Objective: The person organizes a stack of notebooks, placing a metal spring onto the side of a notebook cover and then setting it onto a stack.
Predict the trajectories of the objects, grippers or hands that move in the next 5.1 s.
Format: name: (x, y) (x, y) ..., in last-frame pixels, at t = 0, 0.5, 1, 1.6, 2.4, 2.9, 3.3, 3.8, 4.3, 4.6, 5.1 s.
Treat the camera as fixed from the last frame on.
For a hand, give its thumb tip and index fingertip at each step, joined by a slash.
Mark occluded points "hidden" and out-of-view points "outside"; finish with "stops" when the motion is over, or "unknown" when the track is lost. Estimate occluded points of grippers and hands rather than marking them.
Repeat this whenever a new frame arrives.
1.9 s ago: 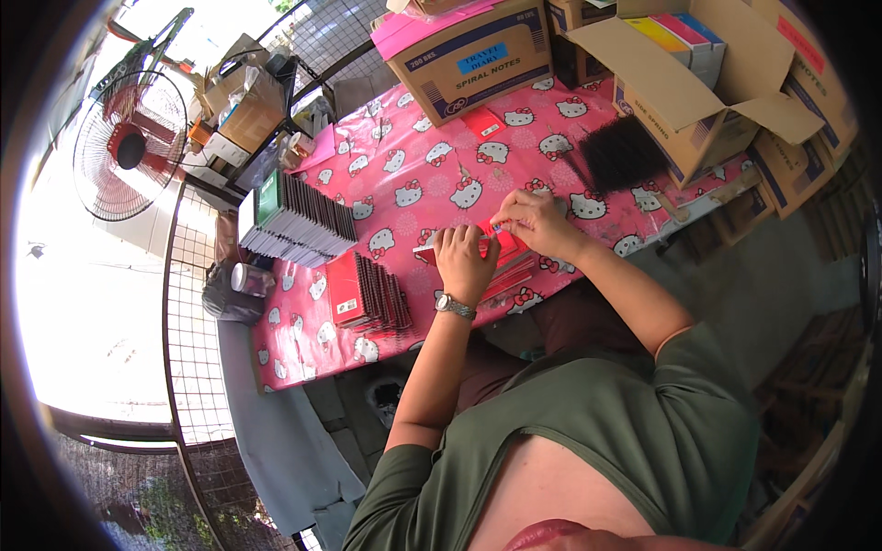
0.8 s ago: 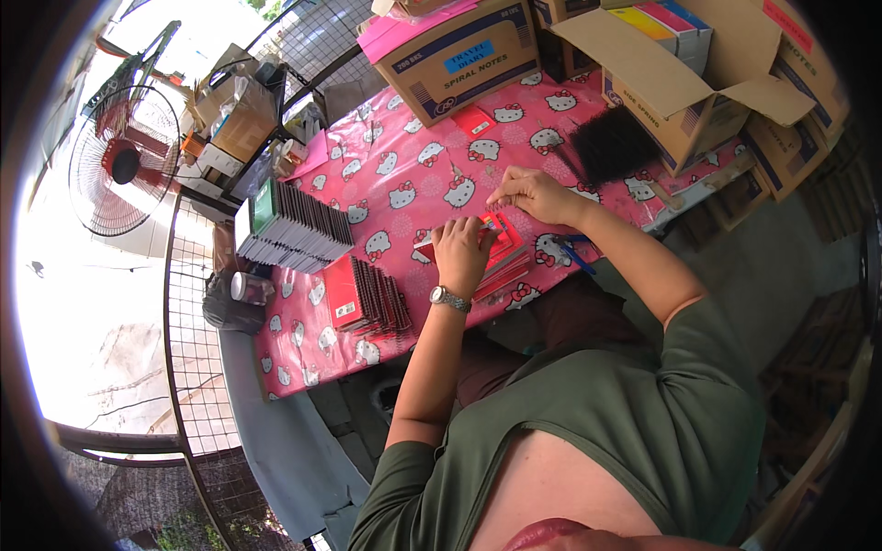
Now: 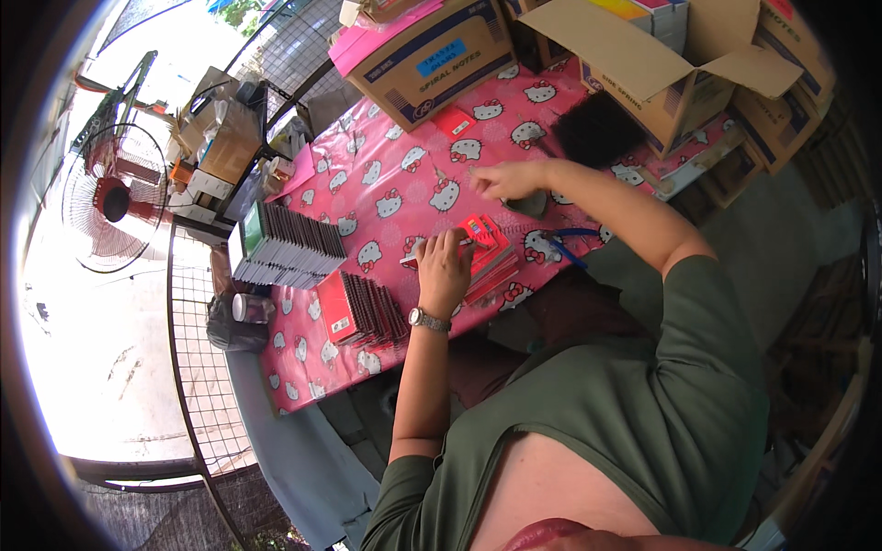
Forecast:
blue-handled pliers: (566, 245) (566, 245) (566, 245) (566, 245) (544, 244) (459, 236) (407, 291) (487, 240) (500, 251) stops
dark green rubber pad: (526, 204) (527, 204) (484, 209) (455, 221) (595, 218) stops
red pocket notebook: (459, 248) (464, 241) (465, 243) (463, 245) (463, 230) (462, 233) (459, 227) (326, 279) (331, 305) stops
black spiral coil: (489, 234) (491, 232) (477, 230) (460, 234) (444, 214) (447, 216) (444, 220) (304, 290) (339, 301) stops
black spiral coil: hidden hidden hidden hidden hidden hidden hidden hidden hidden (535, 147) (500, 222)
left hand: (472, 243)/(465, 232) (474, 246)/(468, 235) (470, 243)/(457, 232) (449, 245)/(441, 236) (438, 241)/(435, 235) (441, 247)/(438, 241) (444, 253)/(442, 242) (328, 300)/(318, 294) (380, 279)/(369, 271) (494, 264)/(492, 250) (470, 244)/(466, 235)
right hand: (498, 207)/(480, 197) (530, 209)/(521, 196) (495, 210)/(477, 213) (482, 218)/(459, 219) (557, 247)/(553, 221) (497, 236)/(485, 213) (469, 271)/(459, 250) (536, 217)/(532, 199) (574, 146)/(574, 139) (546, 154)/(524, 143) (501, 227)/(491, 218)

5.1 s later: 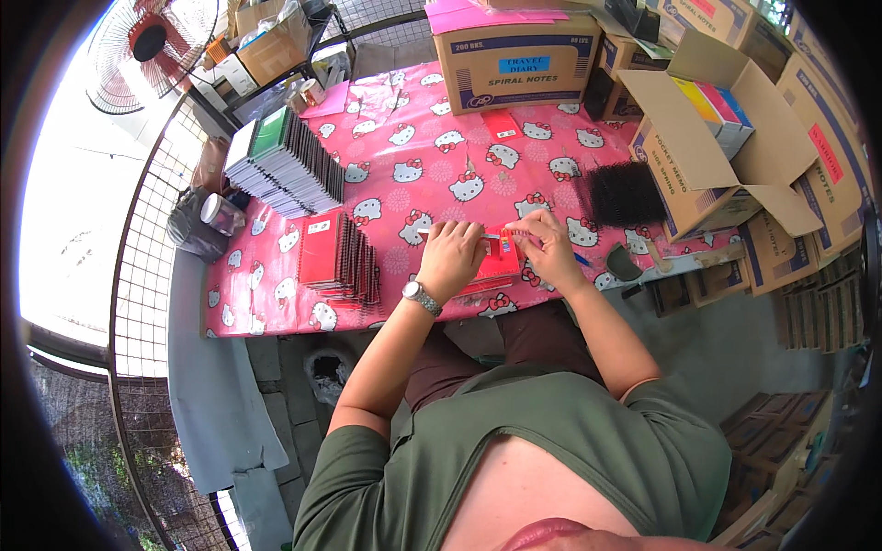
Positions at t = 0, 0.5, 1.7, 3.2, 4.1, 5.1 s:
blue-handled pliers: (579, 258) (579, 258) (579, 258) (544, 260) (465, 264) (548, 272)
dark green rubber pad: (623, 263) (623, 263) (507, 236) (531, 213) stops
red pocket notebook: (482, 248) (489, 254) (480, 255) (468, 225) (471, 224) (327, 240)
black spiral coil: (517, 234) (513, 241) (499, 247) (469, 208) (467, 213) hidden
left hand: (479, 243)/(478, 234) (490, 254)/(490, 236) (490, 258)/(480, 237) (453, 233)/(443, 223) (448, 241)/(449, 237) (336, 210)/(334, 186)
right hand: (515, 239)/(510, 227) (513, 241)/(513, 223) (531, 250)/(500, 234) (543, 274)/(552, 244) (481, 279)/(473, 248) (580, 200)/(590, 192)

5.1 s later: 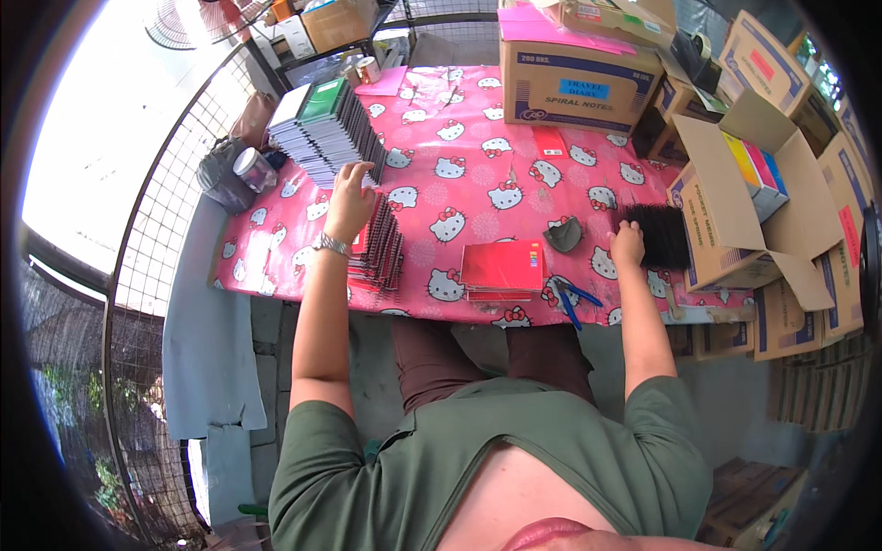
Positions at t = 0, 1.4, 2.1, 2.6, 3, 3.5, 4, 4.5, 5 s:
blue-handled pliers: (568, 296) (568, 296) (568, 296) (568, 296) (568, 296) (568, 296) (566, 291) (501, 261) (577, 294)
dark green rubber pad: (564, 236) (564, 236) (561, 237) (549, 254) (538, 244) (546, 227) (557, 241) stops
red pocket notebook: (502, 266) (521, 259) (520, 259) (520, 270) (516, 266) (516, 262) (518, 241) (521, 233) (352, 201)
black spiral coil: hidden (550, 256) (542, 249) (540, 265) (531, 258) (523, 249) (518, 223) (516, 221) (328, 200)
left hand: (374, 190)/(377, 167) (524, 256)/(524, 244) (525, 263)/(527, 248) (524, 268)/(519, 249) (506, 254)/(503, 237) (504, 248)/(499, 235) (493, 238)/(491, 230) (490, 240)/(490, 231) (337, 221)/(329, 214)
right hand: (610, 232)/(621, 227) (544, 264)/(544, 250) (558, 241)/(562, 224) (567, 269)/(546, 250) (559, 256)/(538, 241) (548, 244)/(546, 224) (559, 304)/(571, 282) (508, 268)/(514, 243) (574, 293)/(583, 276)

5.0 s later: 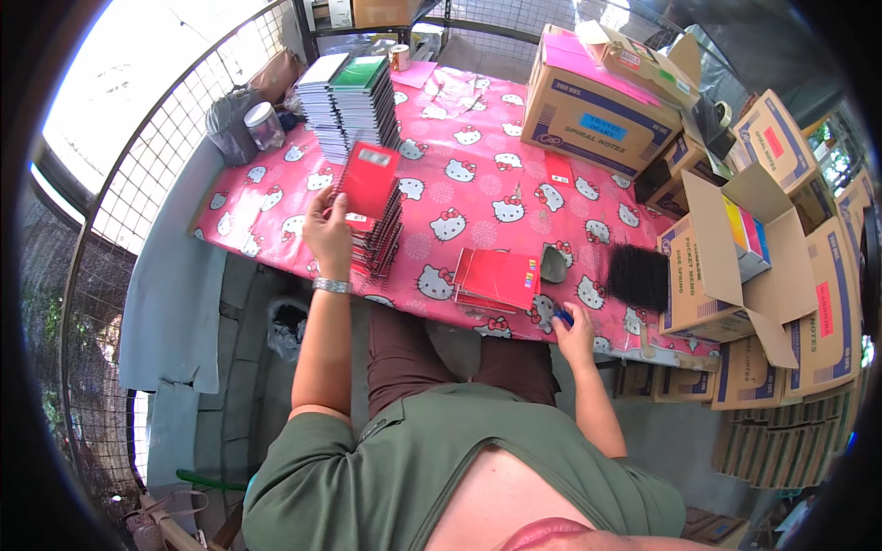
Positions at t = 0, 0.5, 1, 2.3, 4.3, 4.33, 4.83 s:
dark green rubber pad: (553, 263) (553, 263) (553, 263) (553, 263) (535, 259) (541, 257) (530, 259)
red pocket notebook: (368, 179) (358, 198) stops
red pocket notebook: (500, 277) (500, 277) (514, 266) (519, 272) (503, 275) stops
black spiral coil: (346, 172) (338, 194) stops
black spiral coil: hidden hidden (595, 252) (539, 271) (516, 269) stops
left hand: (347, 195)/(340, 187) (477, 272)/(483, 255) (501, 265)/(511, 253) (513, 268)/(512, 258) (495, 261)/(497, 248) stops
right hand: (555, 316)/(567, 302) (598, 264)/(606, 257) (595, 264)/(591, 246) (545, 280)/(535, 266) (544, 267)/(527, 254) (550, 266)/(530, 254) (543, 261)/(525, 252)

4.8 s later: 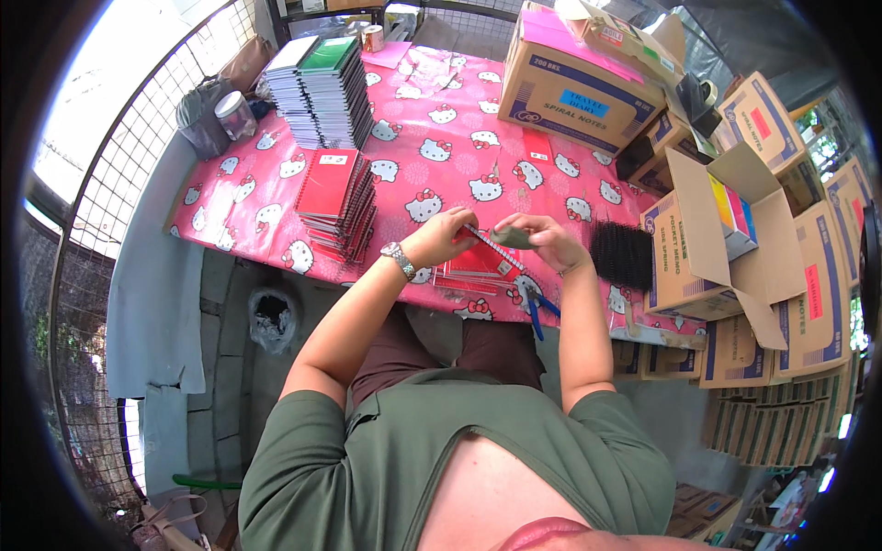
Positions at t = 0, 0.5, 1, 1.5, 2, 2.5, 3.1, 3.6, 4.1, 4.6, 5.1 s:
blue-handled pliers: (536, 304) (534, 300) (477, 251) (484, 274) (550, 309) stops
dark green rubber pad: (511, 238) (545, 243) (545, 243) (545, 243) (545, 243) (545, 243) (545, 243) (545, 243) (545, 243) (518, 255) (521, 243)
red pocket notebook: (485, 258) (492, 234) (497, 226) (501, 220) (333, 182) stops
black spiral coil: (496, 248) (498, 216) (495, 214) (499, 216) (438, 201) (356, 183) stops
black spiral coil: hidden hidden hidden hidden hidden (588, 229) (534, 254) (525, 257) (513, 246) (500, 262) (504, 258)
left hand: (475, 242)/(475, 228) (468, 229)/(465, 220) (460, 229)/(462, 221) (462, 235)/(469, 220) (356, 148)/(363, 142) (485, 275)/(494, 265) (473, 268)/(485, 258) (496, 253)/(494, 239) (496, 265)/(503, 251) (483, 261)/(481, 243) (488, 260)/(486, 237)
right hand: (525, 240)/(507, 231) (530, 305)/(553, 283) (475, 262)/(487, 235) (480, 261)/(478, 249) (546, 277)/(557, 263) (587, 241)/(591, 239) (532, 263)/(529, 246) (525, 265)/(524, 250) (521, 259)/(519, 240) (533, 260)/(513, 244) (533, 256)/(511, 233)

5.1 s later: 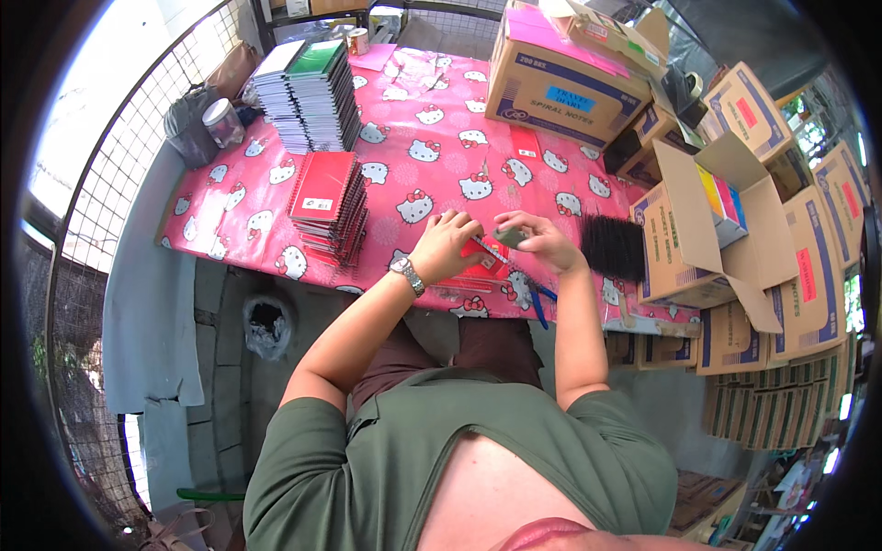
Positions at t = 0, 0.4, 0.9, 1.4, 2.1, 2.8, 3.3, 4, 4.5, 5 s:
blue-handled pliers: (537, 298) (537, 298) (537, 298) (494, 253) (526, 286) (530, 294) stops
dark green rubber pad: (511, 237) (500, 231) (530, 242) (529, 235) (529, 235) (529, 235) (529, 235) (529, 235) (512, 234) (524, 255)
red pocket notebook: (477, 258) (475, 252) (479, 241) (501, 229) (321, 179) (313, 183) stops
red pocket notebook: hidden hidden (472, 260) (472, 260) (472, 260) (472, 260) (486, 251) (486, 247) (480, 247) (483, 265)
black spiral coil: (495, 253) (481, 240) (481, 224) (504, 217) (299, 170) (335, 185) stops
black spiral coil: hidden hidden hidden hidden hidden (585, 223) (518, 246) (514, 245) (499, 243) (497, 264)
left hand: (479, 256)/(476, 233) (463, 243)/(463, 224) (458, 228)/(454, 221) (471, 230)/(474, 218) (294, 185)/(287, 180) (474, 280)/(480, 269) (479, 246)/(484, 234) (493, 252)/(498, 235) (490, 257)/(492, 243) (484, 266)/(483, 245)
right hand: (524, 250)/(501, 228) (508, 241)/(490, 224) (531, 253)/(557, 230) (486, 270)/(500, 240) (522, 285)/(531, 279) (585, 233)/(589, 222) (520, 255)/(515, 241) (522, 257)/(522, 240) (507, 245)/(519, 234) (550, 253)/(527, 242)

